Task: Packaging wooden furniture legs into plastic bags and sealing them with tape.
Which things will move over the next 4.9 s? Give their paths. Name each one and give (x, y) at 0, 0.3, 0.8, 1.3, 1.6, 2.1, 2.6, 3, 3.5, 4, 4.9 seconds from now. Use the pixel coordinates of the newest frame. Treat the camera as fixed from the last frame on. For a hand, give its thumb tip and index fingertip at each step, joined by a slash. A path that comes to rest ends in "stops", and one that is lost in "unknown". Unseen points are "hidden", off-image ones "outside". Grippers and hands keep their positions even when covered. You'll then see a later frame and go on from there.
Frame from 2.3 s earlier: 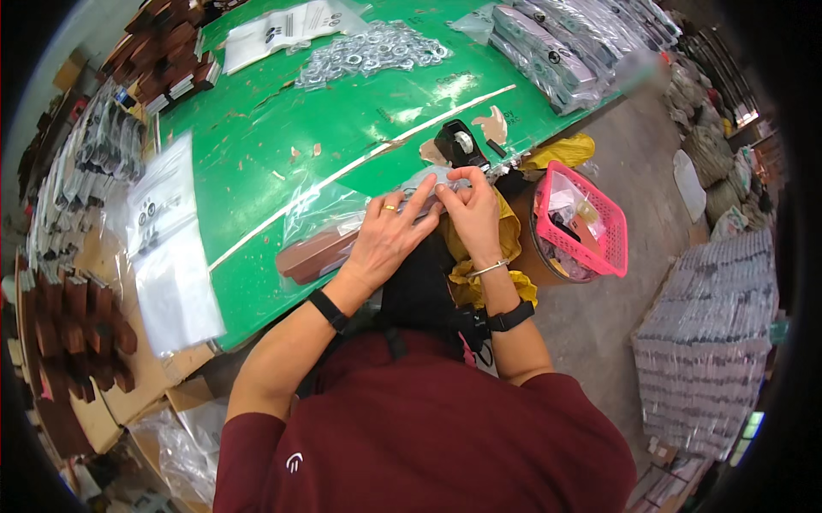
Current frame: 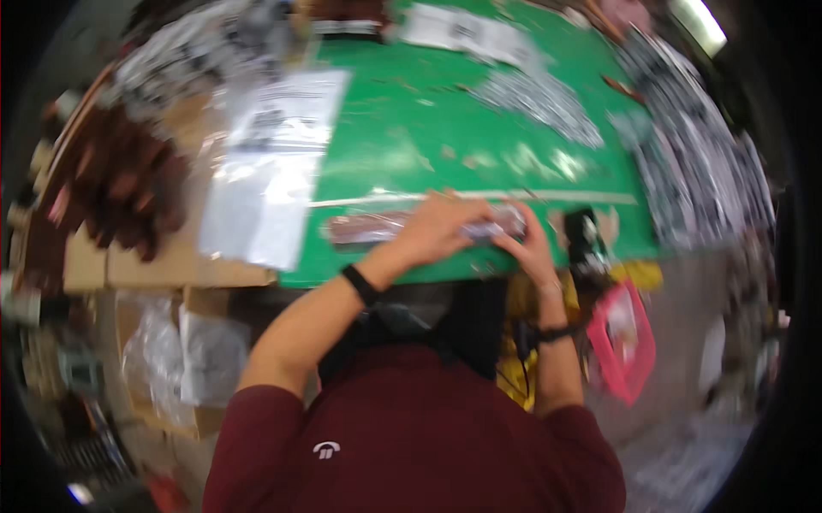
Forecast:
wooden leg wrapped in clear plastic bag: (424, 227) (481, 213) (474, 199) (430, 205) (424, 207) (424, 198) (430, 198) (437, 197) (434, 199) (433, 203) (418, 212)
left hand: (477, 239)/(497, 217) (481, 240)/(527, 207) (450, 261)/(439, 190) (404, 222)/(418, 162) (434, 173)/(430, 177) (438, 166)/(436, 156) (471, 201)/(468, 185) (478, 200)/(473, 194) (488, 204)/(483, 196) (489, 191)/(481, 189) (467, 188)/(461, 193)
right hand: (498, 239)/(511, 202) (515, 261)/(535, 235) (496, 254)/(510, 231) (496, 195)/(493, 197) (500, 190)/(494, 196) (514, 191)/(519, 180) (524, 199)/(521, 176) (529, 206)/(530, 191) (517, 202)/(520, 200) (515, 187)/(516, 191) (494, 190)/(494, 192)

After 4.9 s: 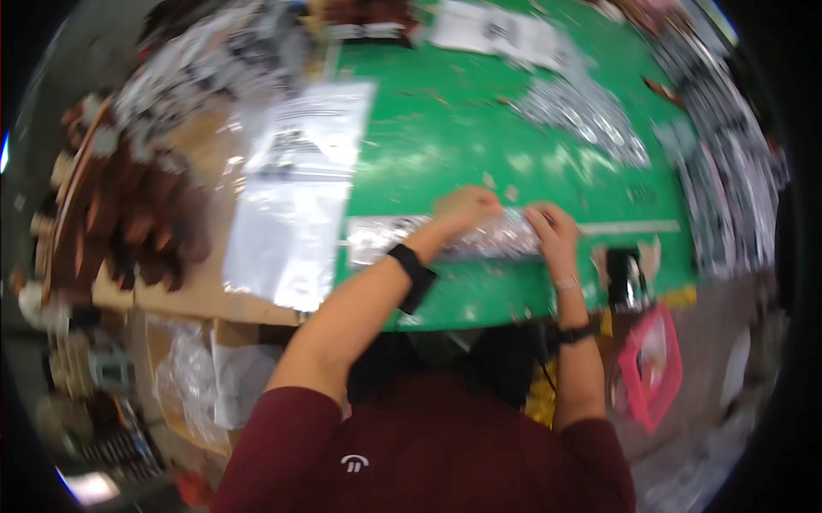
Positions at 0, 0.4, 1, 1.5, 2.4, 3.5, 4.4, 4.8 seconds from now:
wooden leg wrapped in clear plastic bag: (447, 237) (455, 239) (455, 235) (466, 254) (456, 268) (471, 270) (470, 268) (465, 278)
left hand: (499, 210)/(492, 213) (494, 213)/(486, 222) (486, 208)/(480, 209) (511, 238)/(521, 220) (524, 264)/(541, 238) (516, 274)/(535, 259) (523, 268)/(542, 255) (521, 283)/(546, 270)
right hand: (528, 213)/(528, 214) (523, 210)/(521, 212) (515, 208)/(513, 205) (538, 241)/(536, 239) (540, 260)/(537, 250) (614, 277)/(633, 273) (605, 305)/(604, 305) (552, 268)/(551, 268)

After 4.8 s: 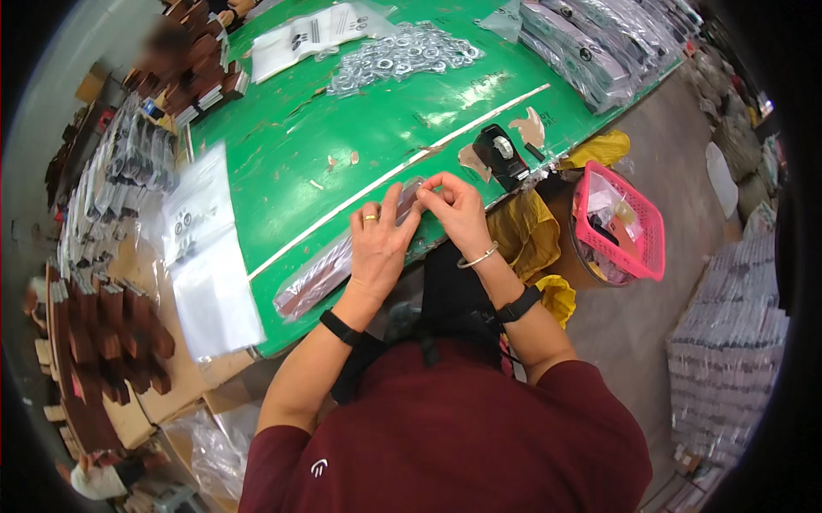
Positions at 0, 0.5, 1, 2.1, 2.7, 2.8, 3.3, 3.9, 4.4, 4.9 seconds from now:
wooden leg wrapped in clear plastic bag: (349, 250) (355, 250) (347, 244) (349, 237) (360, 230) (359, 231) (357, 232) (349, 242) (367, 243) (377, 225)
left hand: (402, 225)/(416, 200) (405, 225)/(417, 203) (401, 213)/(405, 197) (337, 251)/(329, 226) (336, 247)/(334, 234) (334, 248)/(332, 235) (339, 250)/(329, 232) (346, 250)/(338, 228) (366, 255)/(361, 222) (378, 231)/(380, 214)
right hand: (421, 195)/(423, 196) (418, 192)/(435, 178) (426, 200)/(437, 178) (424, 212)/(418, 163) (509, 159)/(523, 145) (523, 164)/(534, 152) (529, 184)/(530, 180) (445, 215)/(449, 215) (383, 229)/(392, 229) (415, 222)/(420, 201)

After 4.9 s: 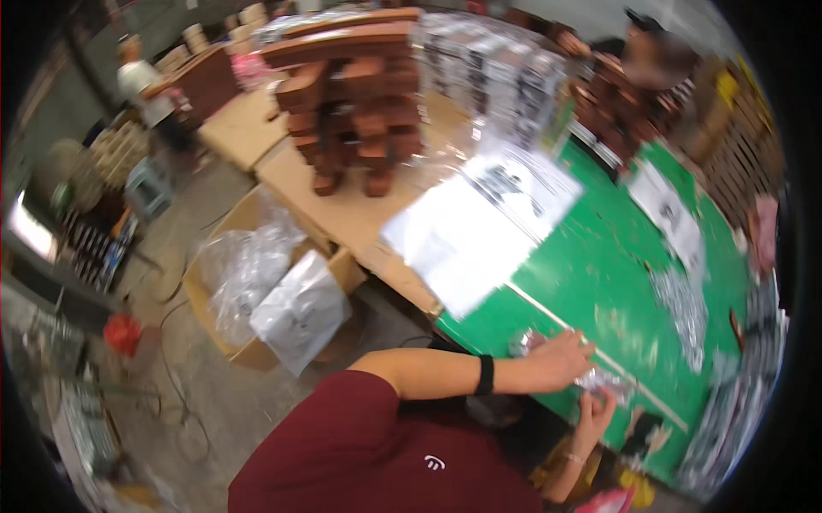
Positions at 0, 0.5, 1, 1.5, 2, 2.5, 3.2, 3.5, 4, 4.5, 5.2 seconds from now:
wooden leg wrapped in clear plastic bag: (574, 366) (578, 354) (577, 351) (583, 333) (589, 336) (654, 379) hidden (731, 404) (719, 406) (719, 406) hidden
left hand: (575, 371)/(586, 365) (578, 361)/(589, 351) (583, 334)/(588, 331) (557, 342)/(587, 294) (555, 344)/(574, 307) (598, 377)/(606, 338) (605, 396)/(630, 351) (554, 355)/(562, 314) (573, 363)/(579, 357) outside (268, 310)/(263, 289)
right hand: (586, 392)/(600, 386) (586, 372)/(603, 363) (585, 369)/(613, 353) (576, 384)/(586, 370) (563, 392)/(569, 381) (544, 402)/(588, 379) unknown

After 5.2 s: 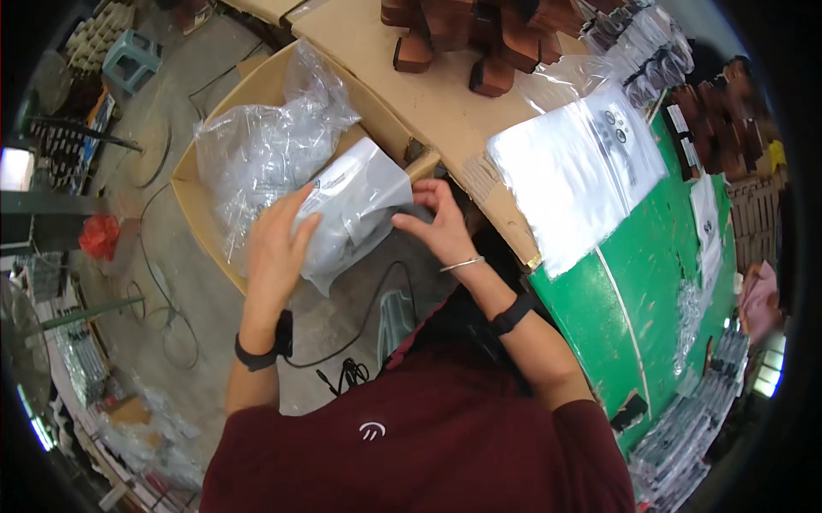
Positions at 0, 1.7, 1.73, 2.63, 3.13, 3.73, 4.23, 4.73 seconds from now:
clear plastic bag with printed text: (353, 212) (446, 285) (454, 286) (478, 299) (549, 340) (579, 346) (606, 317) (605, 339)
clear plastic bag with printed text: hidden hidden hidden hidden hidden (571, 321) (386, 139) (293, 159)
crumpled clear plastic bag: hidden (367, 182) (371, 186) (347, 190) (317, 166) (370, 264) hidden hidden
left hand: (323, 221)/(317, 188) (352, 145)/(349, 124) (356, 158)/(353, 132) (331, 191)/(323, 189) (297, 168)/(293, 170) (571, 345)/(577, 325) (314, 113)/(324, 97) (340, 129)/(342, 114)
right hand: (396, 220)/(414, 189) (495, 276)/(499, 277) (498, 275)/(501, 277) (551, 337)/(556, 339) (620, 347)/(617, 352) (587, 330)/(598, 323) (658, 315)/(654, 314) (650, 351)/(650, 339)

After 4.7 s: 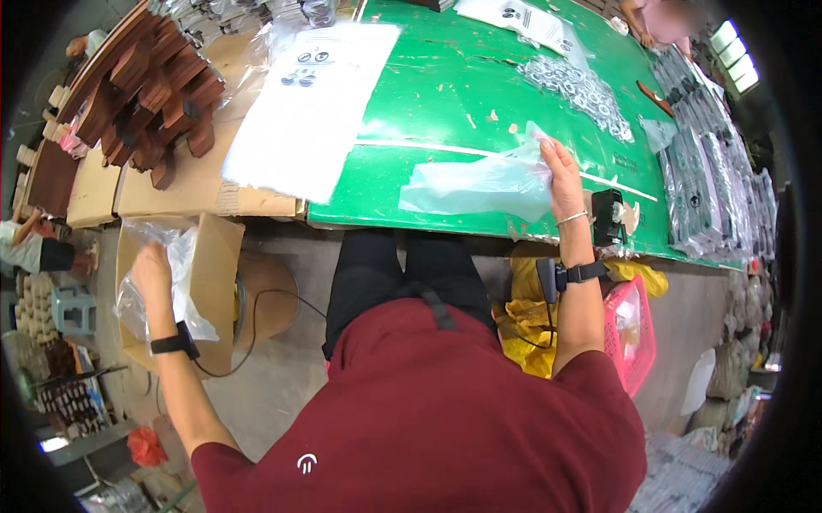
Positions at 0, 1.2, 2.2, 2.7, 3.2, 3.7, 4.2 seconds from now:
clear plastic bag with printed text: (488, 183) (451, 188) (463, 182) (456, 176) (458, 148) (447, 149) (443, 152)
left hand: (169, 249)/(166, 240) (429, 151)/(427, 152) (431, 144)/(426, 125) (419, 118)/(413, 114) (413, 222)/(428, 191) (415, 235)/(434, 200) (289, 96)/(286, 75)
right hand: (545, 144)/(536, 135) (498, 171)/(491, 164) (507, 163)/(499, 165) (512, 172)/(517, 175) (480, 138)/(474, 115) (478, 113)/(479, 89) (473, 188)/(460, 160)

